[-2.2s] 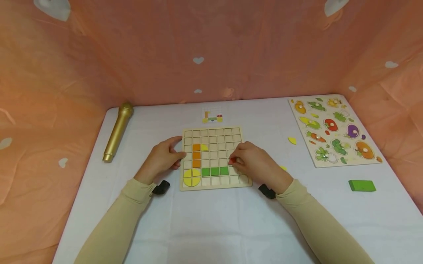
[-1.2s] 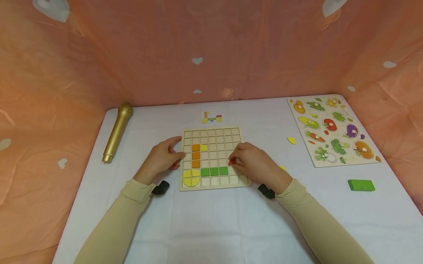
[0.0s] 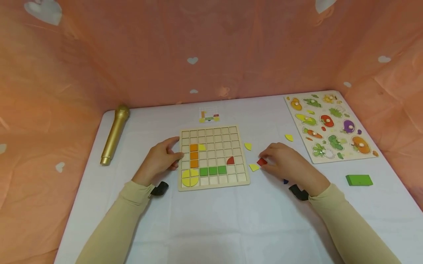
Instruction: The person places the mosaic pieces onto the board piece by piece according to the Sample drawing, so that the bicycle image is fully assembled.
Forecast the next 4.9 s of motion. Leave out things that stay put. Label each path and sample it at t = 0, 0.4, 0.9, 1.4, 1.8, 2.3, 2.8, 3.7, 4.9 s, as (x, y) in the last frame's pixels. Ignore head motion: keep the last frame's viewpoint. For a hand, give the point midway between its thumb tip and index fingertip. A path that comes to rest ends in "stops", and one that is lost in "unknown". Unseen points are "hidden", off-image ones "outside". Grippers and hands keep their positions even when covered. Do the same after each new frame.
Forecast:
red square mosaic piece: (262, 162) (262, 160) (247, 156) (238, 158) stops
right hand: (259, 163) (260, 161) (244, 158) (237, 160) (237, 160) (236, 160) (236, 161) (279, 160) (276, 167)

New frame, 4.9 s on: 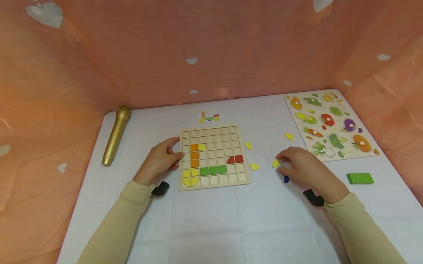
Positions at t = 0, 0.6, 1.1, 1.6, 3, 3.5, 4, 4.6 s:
yellow quarter-circle mosaic piece: (276, 164) (269, 161) (235, 165) (232, 168) stops
right hand: (276, 166) (268, 163) (234, 166) (231, 168) (230, 171) (244, 162) (277, 160) (267, 165)

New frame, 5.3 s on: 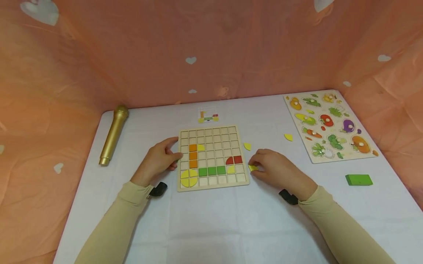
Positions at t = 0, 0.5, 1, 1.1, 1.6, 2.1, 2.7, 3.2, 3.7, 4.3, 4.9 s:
yellow quarter-circle mosaic piece: (252, 168) (240, 167) stops
yellow quarter-circle mosaic piece: (247, 147) (247, 147) (247, 147) (247, 147) (247, 147) (247, 147) (247, 145) (249, 148) (237, 167) (232, 178) (232, 177)
right hand: (250, 170) (238, 170) (236, 170) (236, 170) (236, 171) (237, 166) (246, 148) (246, 150) (235, 168) (229, 181) (230, 179)

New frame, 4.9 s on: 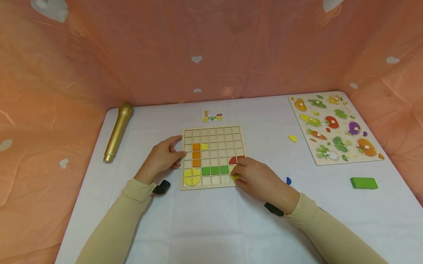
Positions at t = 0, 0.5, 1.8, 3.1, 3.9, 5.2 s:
yellow quarter-circle mosaic piece: (293, 138) (293, 138) (285, 140) (244, 177) stops
right hand: (233, 179) (241, 170) (282, 142) (243, 179) (243, 177) (288, 183)

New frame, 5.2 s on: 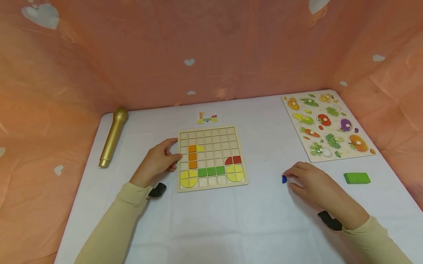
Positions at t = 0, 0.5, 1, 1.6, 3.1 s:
blue semicircle mosaic piece: (284, 179) (280, 176) (279, 173) (271, 173) hidden
right hand: (283, 181) (277, 178) (275, 176) (266, 175) unknown

